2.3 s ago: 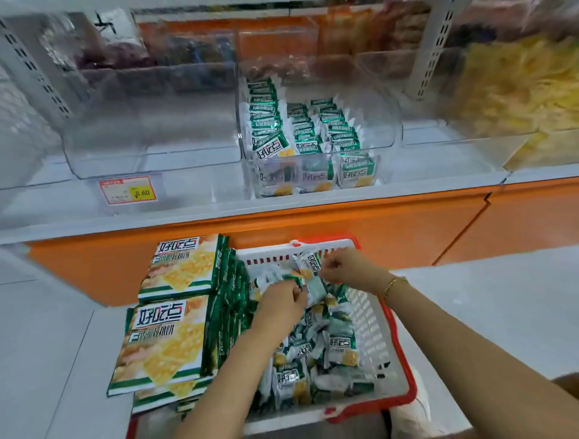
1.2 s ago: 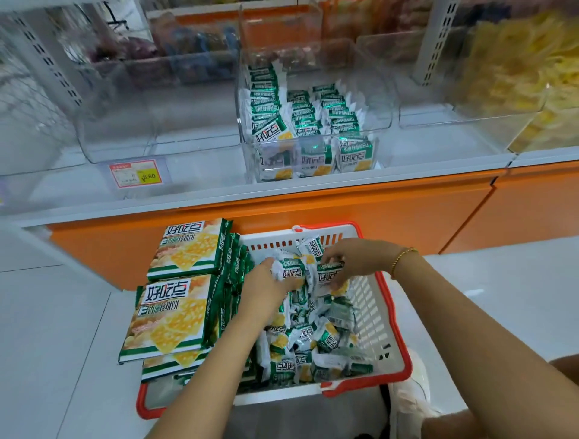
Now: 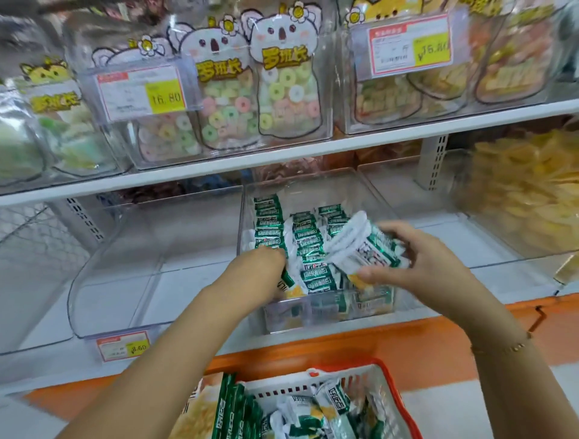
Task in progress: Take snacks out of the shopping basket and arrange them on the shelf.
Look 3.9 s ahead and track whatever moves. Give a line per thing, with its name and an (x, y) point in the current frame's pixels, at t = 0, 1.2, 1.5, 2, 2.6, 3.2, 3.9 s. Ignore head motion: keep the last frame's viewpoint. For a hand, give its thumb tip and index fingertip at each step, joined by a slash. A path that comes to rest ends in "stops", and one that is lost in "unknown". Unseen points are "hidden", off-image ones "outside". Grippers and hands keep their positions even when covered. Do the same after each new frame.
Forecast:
green and white snack packets: (365, 249) (300, 206) (301, 200) stops
green and white snack packets: hidden hidden hidden hidden outside (280, 435) outside
left hand: (274, 286)/(275, 268) (281, 271)/(289, 249) (304, 356)/(290, 390) outside outside outside/(261, 430) outside/(306, 417)
right hand: (357, 278)/(361, 237) (294, 200)/(303, 189) (303, 306)/(334, 308) outside outside outside/(319, 431) outside/(287, 428)

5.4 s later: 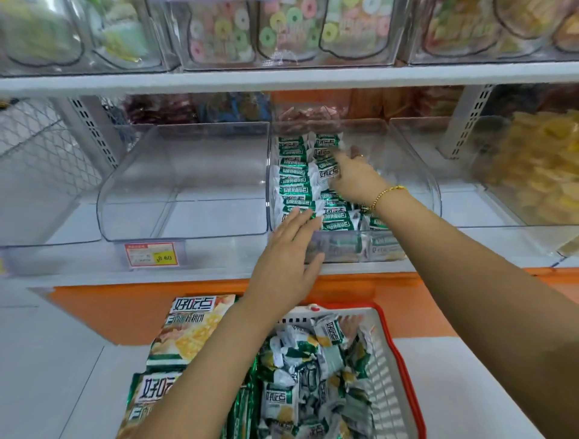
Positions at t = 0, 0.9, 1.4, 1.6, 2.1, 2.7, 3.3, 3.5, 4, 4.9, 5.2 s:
green and white snack packets: (329, 329) (332, 333) (332, 353) (330, 352) (361, 231) (337, 180) (334, 177) (333, 182) stops
green and white snack packets: hidden hidden hidden hidden hidden hidden hidden hidden (326, 344) (331, 329) (315, 353)
left hand: (325, 247)/(325, 211) (303, 333)/(299, 349) (306, 363)/(298, 346) (309, 340)/(313, 334) (373, 242)/(333, 198) (335, 240)/(322, 198) (327, 241)/(319, 206) (307, 280)/(312, 284) (313, 354)/(306, 377) (304, 369)/(307, 369) (305, 381)/(304, 380)
right hand: (335, 179)/(328, 146) (329, 340)/(340, 325) (335, 361)/(330, 340) (343, 369)/(339, 347) (364, 251)/(354, 204) (341, 185)/(322, 158) (332, 182)/(334, 156) (344, 211)/(361, 228) (337, 353)/(331, 334) (335, 342)/(330, 324) (336, 349)/(320, 327)

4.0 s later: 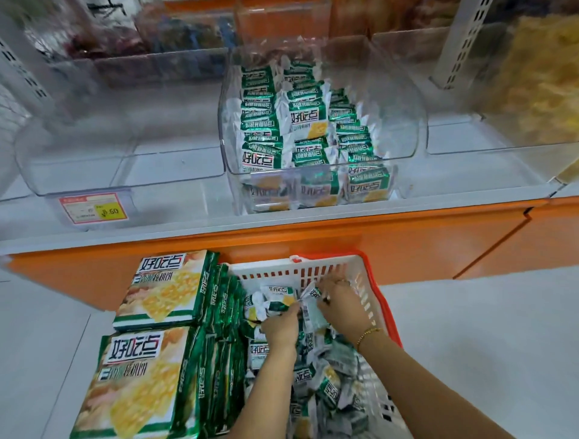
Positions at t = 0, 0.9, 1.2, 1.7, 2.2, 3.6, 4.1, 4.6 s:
green and white snack packets: (312, 293) (315, 278) (298, 304) (275, 265) (327, 124) (312, 141) stops
green and white snack packets: hidden hidden hidden hidden hidden hidden (311, 295) (304, 309)
left hand: (297, 302)/(290, 324) (289, 317)/(291, 317) (287, 327)/(286, 326) (297, 267)/(303, 264) (331, 109)/(302, 94) (284, 281)/(292, 285) (302, 324)/(306, 323) (308, 316)/(310, 323)
right hand: (322, 300)/(315, 282) (318, 289)/(313, 272) (316, 295)/(299, 274) (291, 272)/(289, 241) (329, 140)/(308, 96) (286, 187)/(315, 196) (322, 289)/(324, 285) (310, 313)/(314, 301)

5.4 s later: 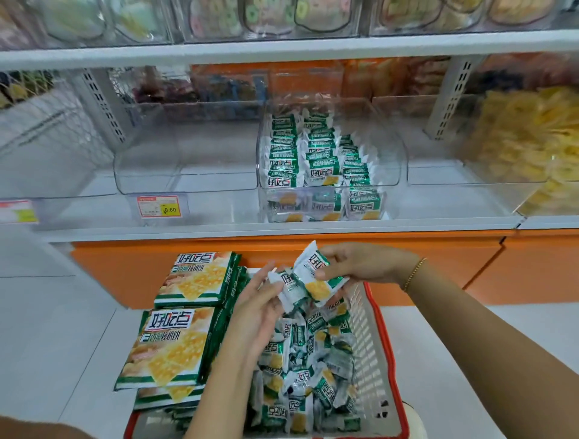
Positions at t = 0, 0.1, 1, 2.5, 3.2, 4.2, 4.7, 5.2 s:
green and white snack packets: (312, 276) (304, 278) (351, 160) (324, 183) stops
green and white snack packets: hidden hidden hidden hidden (325, 316) (326, 279) (309, 228) (306, 216)
left hand: (284, 286)/(281, 265) (279, 278)/(281, 271) (301, 187)/(305, 167) (292, 260)/(295, 269) (262, 353)/(274, 324) (302, 310)/(295, 312) (285, 238)/(283, 232) (287, 221)/(291, 225)
right hand: (310, 274)/(306, 273) (304, 281)/(309, 277) (351, 174)/(333, 136) (312, 204)/(337, 212) (336, 321)/(340, 307) (322, 287)/(321, 289) (319, 225)/(300, 221) (317, 213)/(323, 207)

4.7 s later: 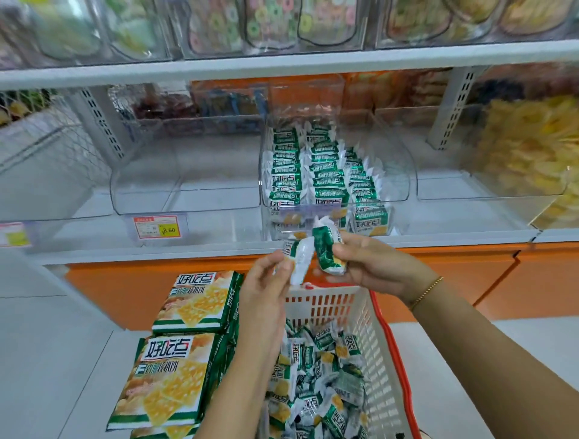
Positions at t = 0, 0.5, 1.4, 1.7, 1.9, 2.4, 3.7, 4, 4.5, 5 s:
green and white snack packets: (317, 249) (314, 238) (373, 124) (354, 133) (345, 135) stops
green and white snack packets: hidden hidden hidden hidden hidden hidden (326, 337) (326, 342) (313, 321) (339, 215)
left hand: (291, 261)/(289, 253) (293, 243)/(297, 245) (351, 123)/(345, 132) (344, 139)/(330, 128) (343, 140)/(328, 132) (343, 138)/(329, 131) (284, 386)/(288, 357) (297, 372)/(290, 349) (296, 296)/(307, 309) (360, 230)/(323, 190)
right hand: (328, 247)/(306, 240) (326, 234)/(332, 227) (363, 134)/(373, 101) (352, 137)/(359, 123) (345, 144)/(347, 128) (351, 145)/(341, 118) (337, 369)/(342, 348) (332, 346)/(333, 331) (308, 325)/(295, 306) (339, 232)/(329, 203)

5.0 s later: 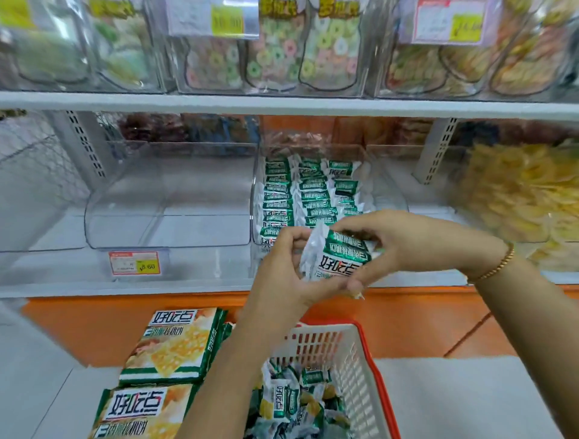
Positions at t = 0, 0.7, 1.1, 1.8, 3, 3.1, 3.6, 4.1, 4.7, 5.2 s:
green and white snack packets: (335, 258) (352, 197) (346, 183) (345, 183) (348, 191) (348, 191) (348, 191) (348, 191) hidden hidden
green and white snack packets: hidden hidden hidden hidden (287, 395) (286, 398) (302, 354) (323, 325) (363, 176) (354, 198)
left hand: (360, 285)/(321, 237) (319, 210)/(309, 194) (317, 210)/(310, 194) (317, 209)/(308, 191) (287, 392)/(270, 407) (287, 393)/(269, 404) (288, 374)/(276, 366) (297, 306)/(307, 306) (333, 229)/(321, 201) (329, 227)/(318, 199)
right hand: (339, 287)/(326, 249) (353, 208)/(344, 184) (352, 191)/(332, 165) (349, 186)/(341, 161) (307, 422)/(316, 394) (315, 422)/(323, 408) (307, 357)/(305, 338) (317, 343)/(306, 294) (366, 196)/(376, 176) (359, 205)/(357, 184)

